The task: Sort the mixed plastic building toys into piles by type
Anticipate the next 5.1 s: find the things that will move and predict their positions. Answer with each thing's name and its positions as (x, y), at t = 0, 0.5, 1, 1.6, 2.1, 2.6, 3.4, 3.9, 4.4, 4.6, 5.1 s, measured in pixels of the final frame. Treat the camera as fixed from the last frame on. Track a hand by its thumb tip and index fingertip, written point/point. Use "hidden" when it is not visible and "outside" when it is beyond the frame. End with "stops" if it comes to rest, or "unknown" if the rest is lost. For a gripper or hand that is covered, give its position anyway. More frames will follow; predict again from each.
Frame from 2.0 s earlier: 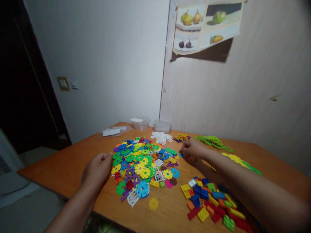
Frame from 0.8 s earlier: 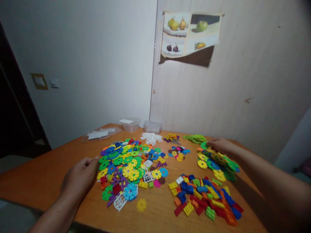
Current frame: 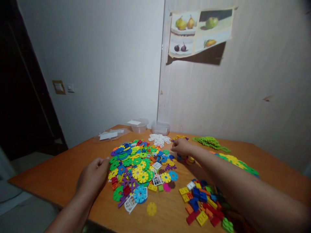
green snowflake disc: (166, 153) (166, 152) (189, 144) (218, 147) hidden hidden hidden hidden hidden hidden hidden
blue snowflake disc: (164, 159) (164, 159) (164, 159) (164, 159) (164, 159) (163, 159) (226, 150) hidden hidden hidden hidden
right hand: (173, 151)/(175, 151) (165, 153)/(168, 153) (190, 145)/(192, 145) (216, 149)/(220, 151) (173, 159)/(173, 159) (165, 160)/(167, 158) (223, 146)/(228, 152) (229, 161)/(234, 167) (250, 160)/(251, 171) (246, 159)/(247, 170) (243, 159)/(245, 169)

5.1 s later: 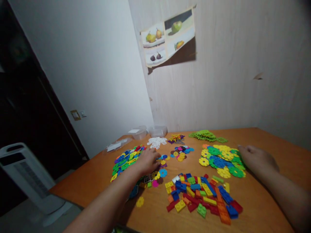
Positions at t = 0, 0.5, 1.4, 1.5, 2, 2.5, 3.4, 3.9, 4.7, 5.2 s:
yellow round button: (163, 162) (163, 162) (166, 159) (166, 159) (167, 157) (173, 154) (173, 154) (173, 154) hidden hidden
left hand: (160, 163)/(160, 159) (160, 163)/(160, 162) (168, 153)/(167, 153) (165, 156)/(165, 155) (166, 154)/(165, 152) (166, 158)/(164, 156) (170, 154)/(168, 151) (168, 162)/(167, 157) (162, 158)/(160, 156) (164, 155)/(162, 153)

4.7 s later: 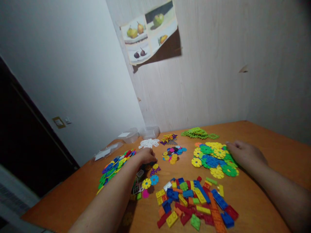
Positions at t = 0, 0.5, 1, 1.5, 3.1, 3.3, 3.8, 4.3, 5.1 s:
purple triangular frame piece: (155, 171) (155, 171) (155, 171) (155, 171) (155, 171) (155, 171) (155, 171) (155, 171) (157, 164)
orange-yellow round button: (155, 166) (155, 166) (155, 166) (156, 165) (164, 156) (165, 158) (165, 158) hidden hidden
left hand: (154, 162)/(152, 160) (156, 159)/(155, 157) (160, 155)/(157, 154) (156, 169)/(153, 166) (160, 158)/(157, 155) (152, 163)/(153, 160) (151, 163)/(151, 159) (164, 152)/(160, 151) (156, 169)/(152, 170)

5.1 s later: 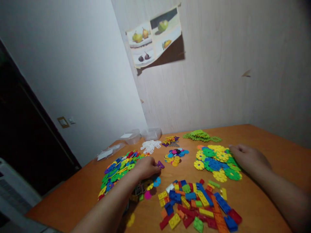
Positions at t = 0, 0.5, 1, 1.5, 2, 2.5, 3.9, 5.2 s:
purple triangular frame piece: (160, 165) (173, 143) (177, 141) (176, 144) stops
left hand: (158, 170)/(154, 172) (171, 147)/(167, 149) (177, 145)/(174, 146) (156, 149)/(156, 151) (141, 167)/(145, 166) (145, 165)/(149, 161) (148, 157)/(149, 159) (179, 151)/(179, 150)

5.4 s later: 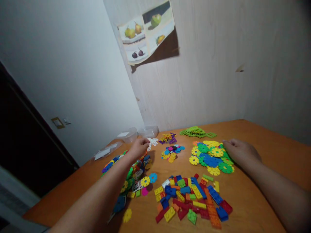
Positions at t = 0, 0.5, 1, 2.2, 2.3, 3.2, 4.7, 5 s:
blue snowflake disc: hidden (148, 156) (149, 151) (207, 158) stops
left hand: (149, 145)/(150, 146) (145, 161)/(149, 158) (148, 151)/(148, 154) (151, 146)/(150, 147) (147, 152)/(145, 153) (143, 151)/(141, 153) (183, 154)/(183, 149) (178, 154)/(178, 152)

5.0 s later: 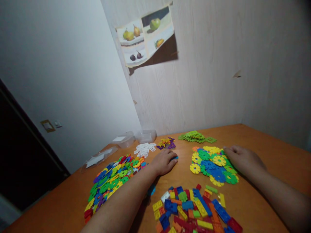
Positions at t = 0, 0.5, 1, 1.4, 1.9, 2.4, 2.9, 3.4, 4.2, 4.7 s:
yellow snowflake disc: (143, 195) (143, 195) (143, 195) (143, 195) (143, 195) (143, 195) (143, 195) (143, 192) (157, 178) (191, 174)
heap of colorful round buttons: (172, 159) (170, 160) (165, 163) (165, 163) (165, 163) (165, 163) (165, 163) (165, 163) (165, 163) hidden
left hand: (177, 161)/(177, 159) (177, 161)/(175, 160) (154, 151)/(156, 155) (129, 175)/(134, 175) (124, 203)/(128, 197) (144, 200)/(145, 197) (142, 196)/(144, 188) (145, 195)/(142, 193) (155, 173)/(153, 173) (186, 168)/(181, 163)
right hand: (224, 148)/(232, 159) (224, 148)/(231, 159) (224, 148)/(230, 158) (224, 148)/(231, 158) (224, 148)/(230, 157) (223, 148)/(229, 157) (224, 147)/(230, 157) (222, 146)/(228, 155) (204, 148)/(208, 156) (191, 166)/(195, 169)

